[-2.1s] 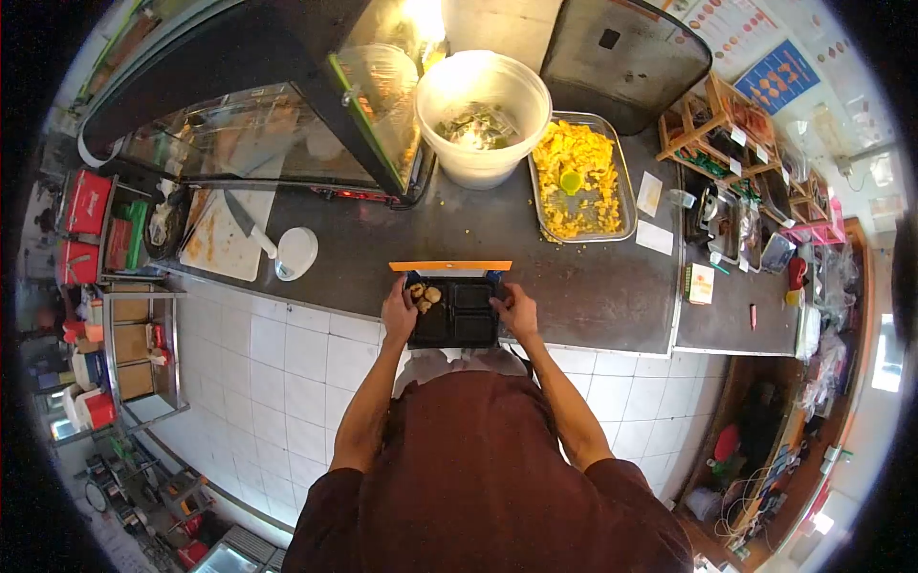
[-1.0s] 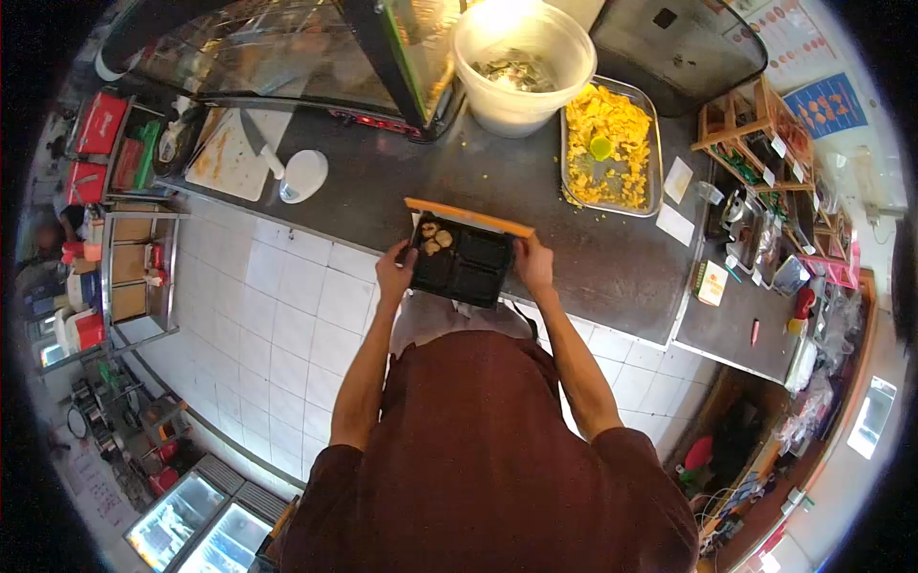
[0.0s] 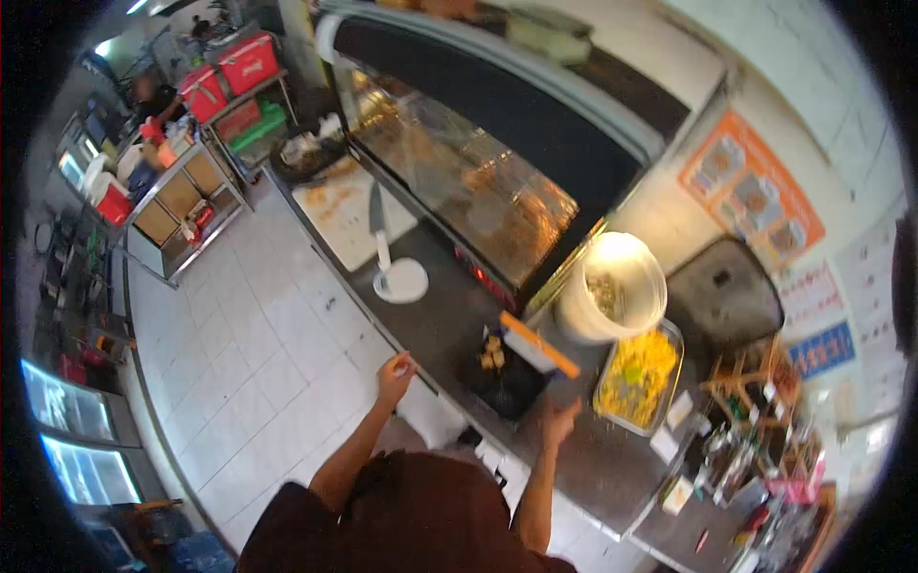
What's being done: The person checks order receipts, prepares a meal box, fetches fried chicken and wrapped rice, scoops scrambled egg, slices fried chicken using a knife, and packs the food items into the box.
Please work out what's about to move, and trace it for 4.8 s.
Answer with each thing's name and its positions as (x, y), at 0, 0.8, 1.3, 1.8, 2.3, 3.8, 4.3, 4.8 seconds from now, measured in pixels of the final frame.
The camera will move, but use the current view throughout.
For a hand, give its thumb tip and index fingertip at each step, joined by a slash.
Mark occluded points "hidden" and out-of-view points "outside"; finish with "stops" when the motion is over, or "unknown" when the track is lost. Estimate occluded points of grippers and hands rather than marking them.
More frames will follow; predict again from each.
red cooler with hinged lid: (248, 63) (248, 63) (248, 63) (248, 63) (250, 54) (242, 41) (241, 50) (241, 50)
left hand: (412, 367)/(406, 354) (205, 232)/(228, 228) (203, 287)/(209, 291) (194, 192)/(198, 193) (231, 54)/(231, 45) (218, 43)/(220, 37) (204, 70)/(193, 70) (191, 80)/(179, 86)
right hand: (548, 399)/(578, 396) (225, 256)/(230, 233) (216, 159)/(222, 152) (204, 119)/(207, 115) (254, 56)/(257, 55) (256, 10)/(256, 12) (232, 43)/(233, 44) (201, 64)/(205, 59)

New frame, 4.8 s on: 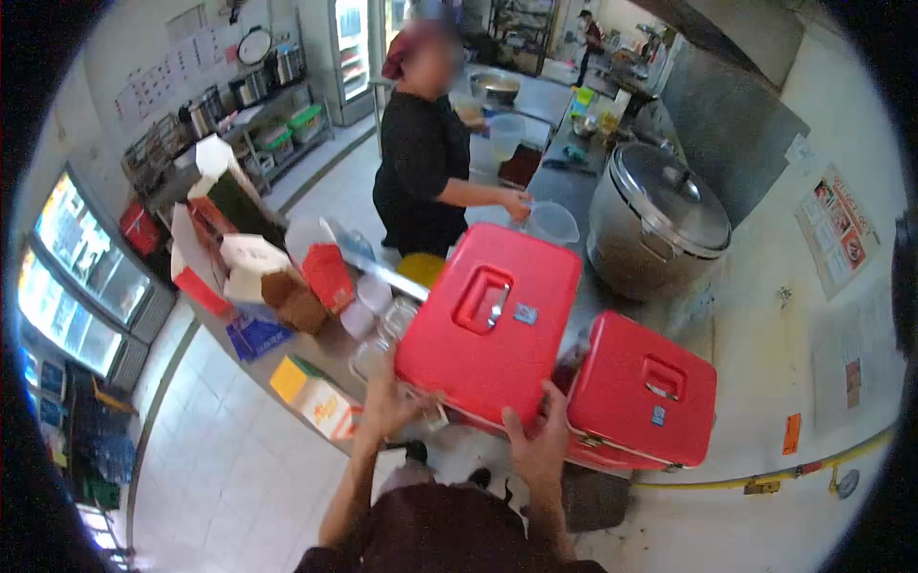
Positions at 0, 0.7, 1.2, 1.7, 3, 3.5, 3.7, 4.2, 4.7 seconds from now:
red cooler with hinged lid and strap: (491, 324) (385, 246) (374, 232) (374, 232) (419, 250) (495, 323) stops
paper-wrapped rice ball: hidden hidden hidden (410, 387) (364, 382) (380, 439) (251, 501) (164, 552) hidden
left hand: (439, 390)/(398, 339) (368, 344)/(365, 333) (337, 399)/(332, 382) (396, 386)/(419, 346) (362, 394)/(348, 323) (365, 460)/(365, 392) (239, 514)/(241, 468) (164, 562)/(164, 551) unknown
right hand: (507, 411)/(544, 382) (486, 328)/(487, 313) (507, 325)/(507, 320) (486, 322)/(488, 286) (557, 358)/(549, 340) (351, 467)/(373, 423) (220, 522)/(205, 484) (169, 571)/(154, 555) unknown

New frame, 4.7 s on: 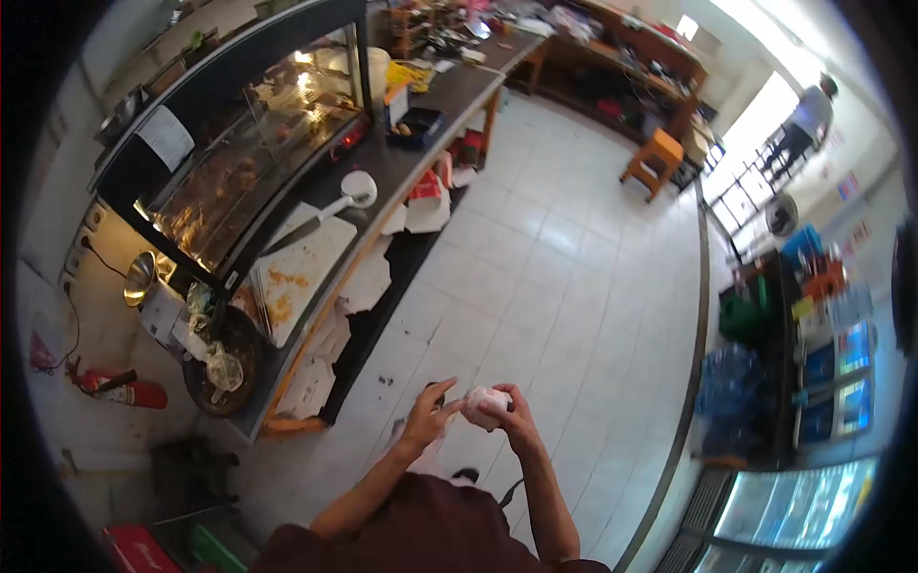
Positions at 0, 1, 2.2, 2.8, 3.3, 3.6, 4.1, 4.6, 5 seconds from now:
paper-wrapped rice ball: (485, 405) (419, 126) (425, 129) (429, 121) stops
white order receipt: (166, 138) (166, 138) (166, 138) (230, 138) (374, 100) (398, 79) (404, 89) (414, 92) (417, 89)
left hand: (458, 402)/(454, 383) (386, 162)/(385, 165) (210, 178)/(204, 184) (243, 145)/(237, 154) (369, 105)/(353, 106) (397, 84)/(387, 85) (409, 93)/(394, 98) (418, 96)/(403, 102) (421, 94)/(406, 98)
right hand: (485, 402)/(492, 389) (416, 113)/(422, 109) (431, 135)/(418, 126) (444, 167)/(443, 155) (444, 98)/(442, 89) (448, 87)/(447, 86) (403, 76)/(403, 76) (398, 80)/(400, 80) (407, 71)/(408, 74)

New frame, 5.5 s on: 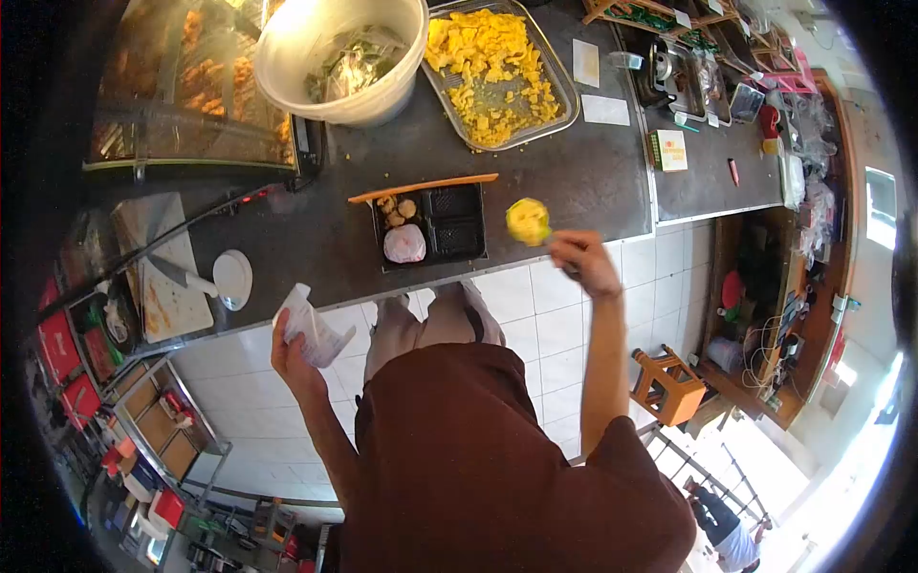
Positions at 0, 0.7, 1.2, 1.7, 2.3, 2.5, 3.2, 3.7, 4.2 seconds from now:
white order receipt: (314, 328) (317, 366) (306, 385) (317, 374) (314, 360) (314, 358) (313, 348) (274, 390) (207, 405)
green plastic scoop: (528, 221) (526, 176) (504, 69) (473, 95) (475, 127) (492, 116) (480, 203) (456, 98) (456, 98)
portion of scrambled egg: (528, 219) (443, 204) stops
left hand: (303, 340)/(287, 310) (307, 377)/(289, 352) (304, 398)/(286, 376) (310, 386)/(292, 364) (305, 371)/(289, 348) (304, 370)/(288, 347) (309, 361)/(292, 336) (266, 397)/(260, 386) (209, 415)/(204, 407)
right hand: (551, 239)/(557, 255) (531, 201)/(527, 207) (505, 87)/(508, 89) (493, 106)/(491, 108) (492, 137)/(495, 138) (515, 128)/(513, 135) (490, 239)/(486, 228) (522, 122)/(533, 109) (202, 337)/(198, 325)

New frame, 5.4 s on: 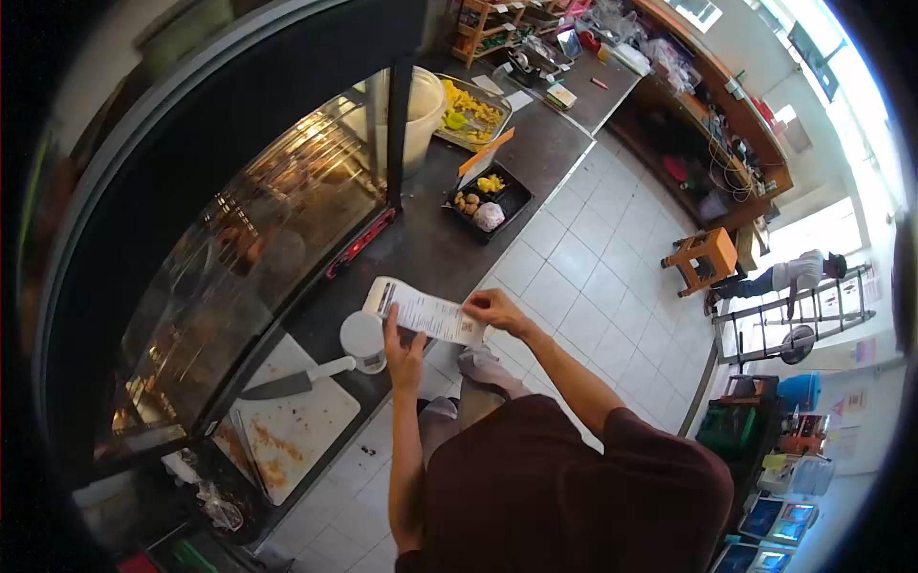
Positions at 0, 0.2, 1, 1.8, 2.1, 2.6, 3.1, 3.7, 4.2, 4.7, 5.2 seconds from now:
white order receipt: (425, 312) (468, 270) (478, 243) stops
sliding glass warmer door: (294, 193) (294, 193) (294, 193) (294, 193) (294, 193) (294, 193) (294, 193) (294, 193) (294, 193) (294, 193) (223, 273)
left hand: (422, 333)/(399, 305) (463, 287)/(446, 268) (384, 410)/(362, 408) (228, 523)/(222, 522) (250, 512)/(244, 514) (331, 442)/(321, 436) (421, 235)/(419, 234) (388, 238)/(378, 231) (394, 232)/(391, 225) (405, 249)/(392, 223) (283, 263)/(266, 230)
right hand: (465, 306)/(467, 309) (497, 263)/(502, 264) (492, 304)/(487, 292) (241, 506)/(238, 507) (221, 465)/(215, 490) (314, 330)/(269, 338) (493, 227)/(435, 222) (482, 221)/(427, 226) (483, 226)/(418, 227) (488, 235)/(438, 229) (479, 262)/(469, 249)

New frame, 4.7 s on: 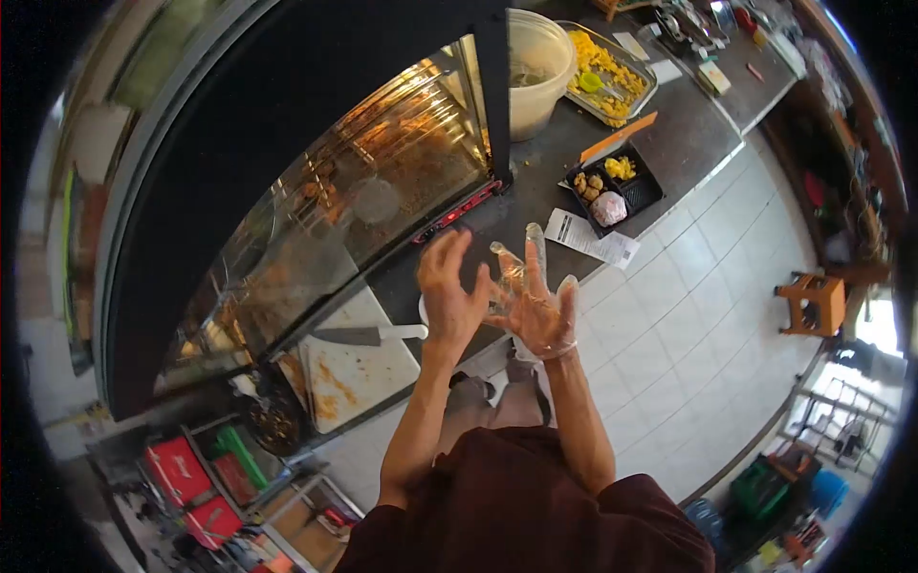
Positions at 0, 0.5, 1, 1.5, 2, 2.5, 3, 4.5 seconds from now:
sliding glass warmer door: (394, 165) (297, 232) (241, 317) (273, 295) (273, 295) (273, 295) (273, 295) hidden
fried chicken piece: hidden hidden hidden hidden hidden (295, 152) (354, 382) (361, 370)
left hand: (481, 267)/(471, 234) (349, 250)/(328, 220) (332, 358)/(289, 341) (367, 457)/(330, 450) (356, 463)/(327, 461) (371, 449)/(345, 443) (360, 460)/(335, 460) (338, 327)/(338, 320)
right hand: (579, 282)/(529, 245) (566, 299)/(566, 263) (366, 109)/(359, 98) (326, 99)/(319, 82) (322, 71)/(327, 41) (344, 106)/(355, 65) (365, 376)/(359, 354) (387, 379)/(397, 369)

